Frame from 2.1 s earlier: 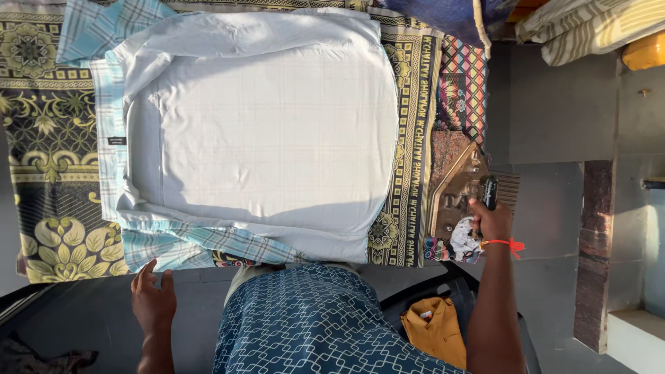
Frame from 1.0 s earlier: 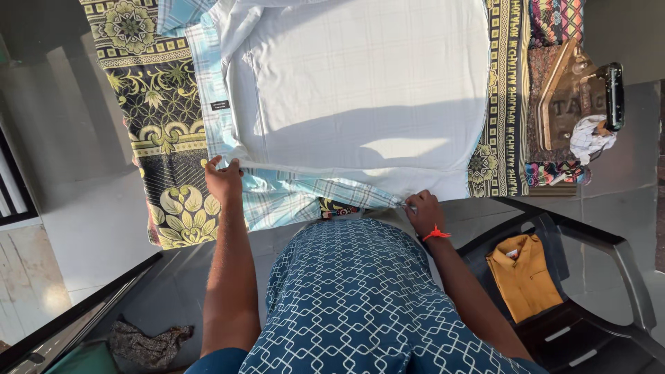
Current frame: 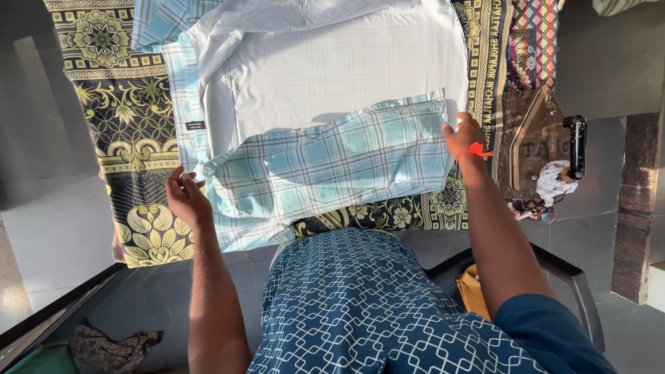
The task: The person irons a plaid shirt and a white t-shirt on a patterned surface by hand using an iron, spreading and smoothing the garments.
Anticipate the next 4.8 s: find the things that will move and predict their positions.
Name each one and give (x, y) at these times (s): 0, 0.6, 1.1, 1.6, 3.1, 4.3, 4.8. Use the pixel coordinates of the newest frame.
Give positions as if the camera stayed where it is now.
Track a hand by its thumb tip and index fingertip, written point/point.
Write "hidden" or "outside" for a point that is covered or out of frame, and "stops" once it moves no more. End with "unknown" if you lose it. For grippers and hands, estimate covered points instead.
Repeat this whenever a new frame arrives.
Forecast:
light blue plaid shirt with white inside: (317, 119) (304, 115) (322, 112) (293, 104) (289, 99) (304, 120) (312, 117)
left hand: (184, 175)/(184, 167) (184, 179)/(178, 183) (183, 169)/(182, 174) (176, 186)/(174, 193) (181, 189)/(178, 198) (197, 141)/(190, 148) (188, 140)/(181, 144)
right hand: (445, 125)/(460, 116) (427, 170)/(442, 175) (395, 146)/(399, 143) (167, 56)/(163, 50) (150, 41)/(147, 34) (429, 121)/(431, 104) (435, 109)/(437, 108)

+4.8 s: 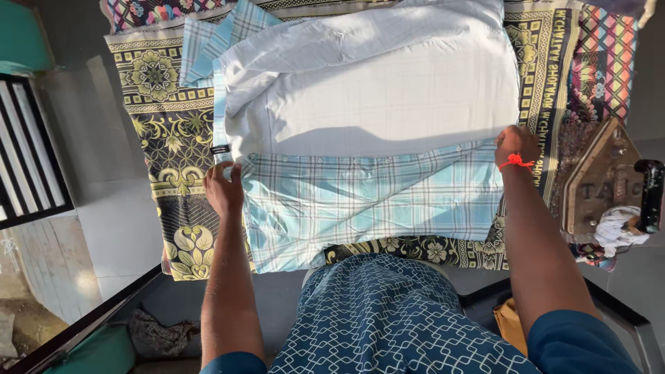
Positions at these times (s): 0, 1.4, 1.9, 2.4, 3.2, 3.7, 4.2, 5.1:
light blue plaid shirt with white inside: (359, 140) (353, 143) (360, 151) (355, 153) (357, 154) (361, 145) stops
left hand: (235, 166)/(229, 168) (249, 157)/(242, 157) (286, 174)/(269, 163) (321, 255)/(327, 247) (295, 183)/(294, 171) (291, 140)/(292, 150) (300, 151)/(298, 143) (335, 193)/(327, 170)
right hand: (500, 140)/(503, 140) (501, 152)/(511, 148) (497, 182)/(517, 170) (475, 245)/(484, 252) (490, 193)/(499, 186) (477, 150)/(482, 139) (470, 144)/(476, 134) (376, 196)/(387, 172)

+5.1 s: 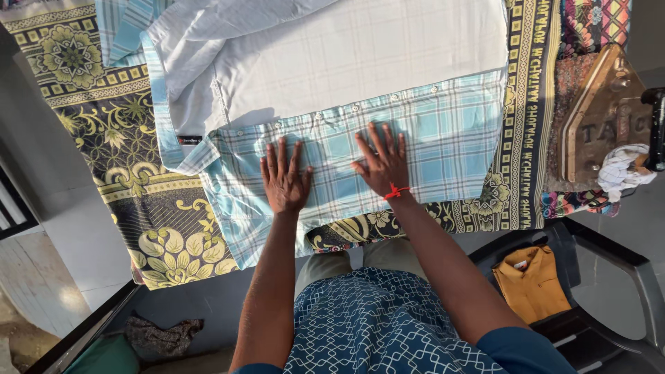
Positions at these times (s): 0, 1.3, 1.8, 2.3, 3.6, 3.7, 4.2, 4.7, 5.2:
left hand: (310, 165)/(297, 141) (156, 132)/(146, 133) (161, 134)/(147, 133) (186, 130)/(186, 134) (183, 183)/(188, 188) (184, 181)/(182, 185) (187, 184)/(186, 181) (184, 183)/(185, 188) (203, 187)/(203, 198)
right hand: (356, 161)/(364, 132) (482, 90)/(502, 79) (483, 76)/(493, 85) (503, 74)/(502, 77) (194, 158)/(190, 159) (195, 159)/(190, 160) (195, 162)/(193, 165) (197, 149)/(192, 147) (345, 194)/(356, 177)

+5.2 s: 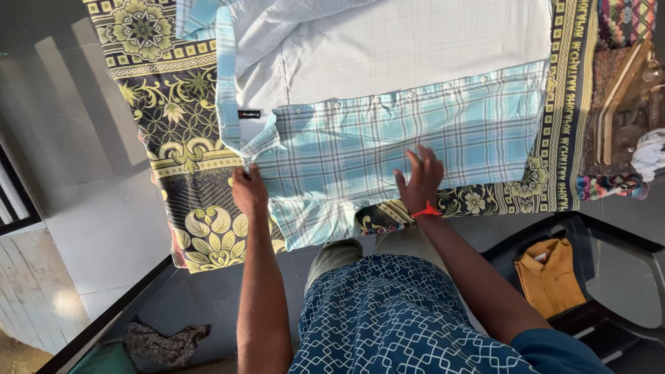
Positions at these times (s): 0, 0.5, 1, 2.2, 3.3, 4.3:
light blue plaid shirt with white inside: (379, 93) (376, 85) (393, 86) (368, 92) stops
left hand: (255, 165)/(253, 178) (259, 173)/(255, 186) (263, 177)/(252, 181) (376, 215)/(368, 186) (358, 135)/(338, 110) (361, 127)/(345, 102)
right hand: (397, 172)/(410, 155) (504, 160)/(517, 167) (511, 162)/(520, 168) (418, 187)/(427, 161) (454, 113)/(473, 85) (492, 84)/(506, 68)

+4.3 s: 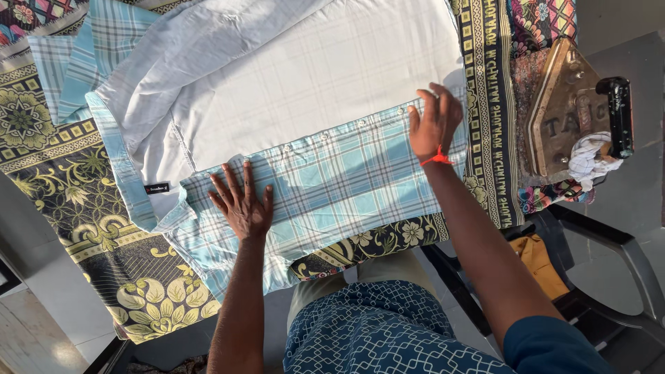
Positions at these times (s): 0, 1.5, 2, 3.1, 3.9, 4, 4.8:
brass iron with black handle and white rag: (572, 119) (572, 119) (572, 119) (572, 119) (447, 178) (396, 195) (307, 193)
left hand: (273, 184)/(249, 162) (262, 235)/(226, 222) (302, 265)/(296, 251) (312, 231)/(284, 212) (287, 239)/(258, 223) (283, 241)/(254, 226) (260, 223)/(233, 204)
right hand: (406, 115)/(415, 99) (304, 233)/(311, 200) (359, 223)/(366, 200) (499, 155)/(510, 136) (453, 185)/(466, 188) (398, 206)/(410, 207) (295, 210)/(311, 209)

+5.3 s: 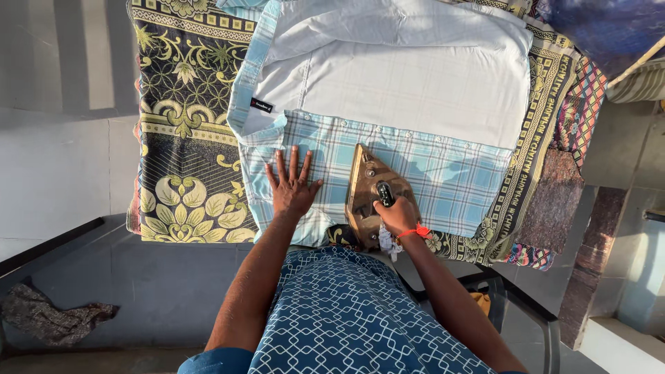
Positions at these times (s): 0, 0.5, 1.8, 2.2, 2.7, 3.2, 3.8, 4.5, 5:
brass iron with black handle and white rag: (379, 199) (372, 174) (373, 196) (332, 181) (322, 171) (313, 169) (312, 168) (314, 167) (304, 175)
left hand: (322, 181)/(310, 152) (321, 181)/(309, 151) (252, 185)/(240, 195) (252, 185)/(235, 179) (248, 141)/(239, 138) (235, 143)/(223, 145) (234, 146)/(231, 149) (241, 151)/(233, 156) (259, 200)/(245, 197)
right hand: (374, 201)/(385, 213) (368, 171)/(373, 177) (366, 209)/(379, 208) (326, 195)/(330, 184) (314, 184)/(318, 176) (304, 182)/(310, 172) (303, 179)/(308, 169) (305, 180)/(311, 172) (296, 188)/(300, 179)

